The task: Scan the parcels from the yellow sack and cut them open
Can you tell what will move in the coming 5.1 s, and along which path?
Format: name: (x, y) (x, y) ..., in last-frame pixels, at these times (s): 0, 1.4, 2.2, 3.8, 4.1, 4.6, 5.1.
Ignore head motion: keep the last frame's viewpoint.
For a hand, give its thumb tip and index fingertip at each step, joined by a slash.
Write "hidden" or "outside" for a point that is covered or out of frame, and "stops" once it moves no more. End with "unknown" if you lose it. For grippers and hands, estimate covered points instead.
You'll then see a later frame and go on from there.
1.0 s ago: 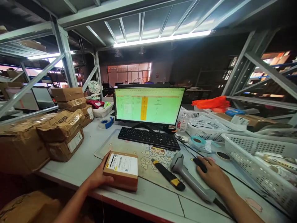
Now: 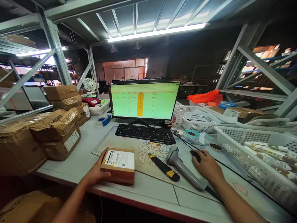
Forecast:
small brown cardboard box with white label: (118, 165) (125, 164) (125, 161) (123, 167) stops
grey handheld barcode scanner: (182, 166) (175, 156) (168, 166) (177, 161) (173, 190) (140, 209) outside
black computer mouse: (197, 156) hidden (199, 162) stops
left hand: (110, 174)/(106, 146) (121, 180)/(117, 145) (120, 179)/(115, 144) outside/(136, 220) (171, 221)/(156, 176) (130, 208)/(132, 185) outside/(127, 194)
right hand: (194, 155)/(194, 151) (171, 169)/(171, 166) (167, 179)/(162, 171) (179, 171)/(179, 159) (175, 206)/(168, 181) outside/(178, 213) outside

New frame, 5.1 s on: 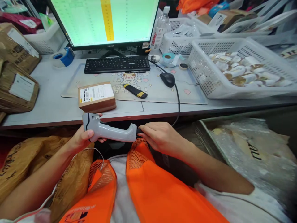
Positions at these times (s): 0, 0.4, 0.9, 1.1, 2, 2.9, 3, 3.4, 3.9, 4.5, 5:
grey handheld barcode scanner: (106, 131) (108, 130) (110, 130) (110, 128) (142, 103) (139, 119) (139, 131) (139, 138) (134, 128) (147, 101) (101, 66)
left hand: (95, 132)/(104, 114) (98, 131)/(106, 118) (99, 131)/(108, 126) (103, 129)/(105, 117) (79, 101)/(83, 101) (68, 101)/(74, 101) (64, 104)/(73, 102) (76, 120)/(104, 112) (111, 106)/(127, 106) (75, 103)/(73, 87) (93, 112)/(79, 88)
right hand: (139, 133)/(141, 134) (142, 133)/(142, 134) (141, 133)/(141, 134) (143, 127)/(140, 125) (140, 114)/(143, 108) (139, 122)/(136, 115) (139, 127)/(133, 121) (139, 133)/(133, 126) (138, 133)/(133, 127) (147, 115)/(144, 113) (105, 82)/(114, 78)

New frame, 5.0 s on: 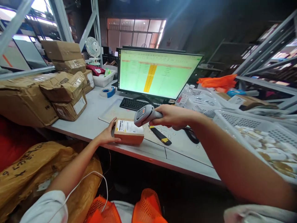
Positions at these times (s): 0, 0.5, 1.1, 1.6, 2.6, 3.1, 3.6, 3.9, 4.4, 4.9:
grey handheld barcode scanner: (148, 115) (144, 116) (152, 115) (150, 120) (149, 127) (152, 134) (161, 138) (144, 154) (126, 154) (130, 158)
left hand: (121, 142)/(115, 117) (121, 141)/(115, 117) (121, 141)/(115, 118) (121, 141)/(115, 118) (121, 141)/(115, 118) (141, 202)/(170, 194) unknown
right hand: (149, 127)/(153, 124) (146, 125)/(151, 125) (152, 124)/(156, 124) (153, 129)/(151, 128) (151, 136)/(152, 134) (155, 142)/(154, 140) (159, 148)/(159, 146) (151, 164)/(147, 153) (160, 166)/(156, 165) (167, 175)/(162, 176)

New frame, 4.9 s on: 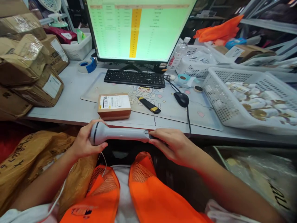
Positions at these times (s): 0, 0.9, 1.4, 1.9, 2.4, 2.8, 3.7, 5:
grey handheld barcode scanner: (115, 133) (143, 141) (140, 139) (139, 138) (139, 139) (139, 138) (137, 138) (137, 81)
left hand: (108, 143)/(105, 126) (135, 158)/(130, 129) (133, 156)/(127, 128) (132, 155)/(127, 128) (132, 154)/(126, 129) (132, 153)/(126, 128) (129, 151)/(125, 127) (94, 110)/(95, 97)
right hand: (152, 141)/(148, 143) (164, 151)/(160, 153) (164, 151)/(159, 152) (165, 152)/(158, 153) (165, 152)/(158, 153) (164, 152)/(158, 152) (165, 154)/(160, 145) (147, 71)/(160, 73)

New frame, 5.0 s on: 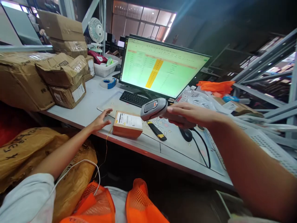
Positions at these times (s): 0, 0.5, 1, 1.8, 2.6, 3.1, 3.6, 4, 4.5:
grey handheld barcode scanner: (157, 110) (156, 109) (154, 109) (154, 109) (156, 107) (171, 125) (173, 131) (174, 133) (176, 133)
left hand: (112, 121)/(112, 109) (110, 116)/(111, 111) (110, 116)/(112, 112) (110, 116)/(112, 112) (110, 115)/(112, 112) (109, 114)/(113, 112) (109, 113)/(110, 112) (126, 119)/(124, 112) (182, 151)/(182, 141)

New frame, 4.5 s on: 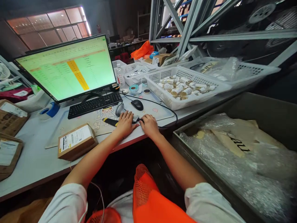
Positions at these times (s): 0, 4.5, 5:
grey handheld barcode scanner: (127, 113) (121, 115) (117, 108)
left hand: (138, 124)/(135, 115) (9, 209)/(15, 204) (62, 160)/(54, 140)
right hand: (140, 120)/(140, 120) (118, 119)/(124, 110) (117, 113)/(123, 113)

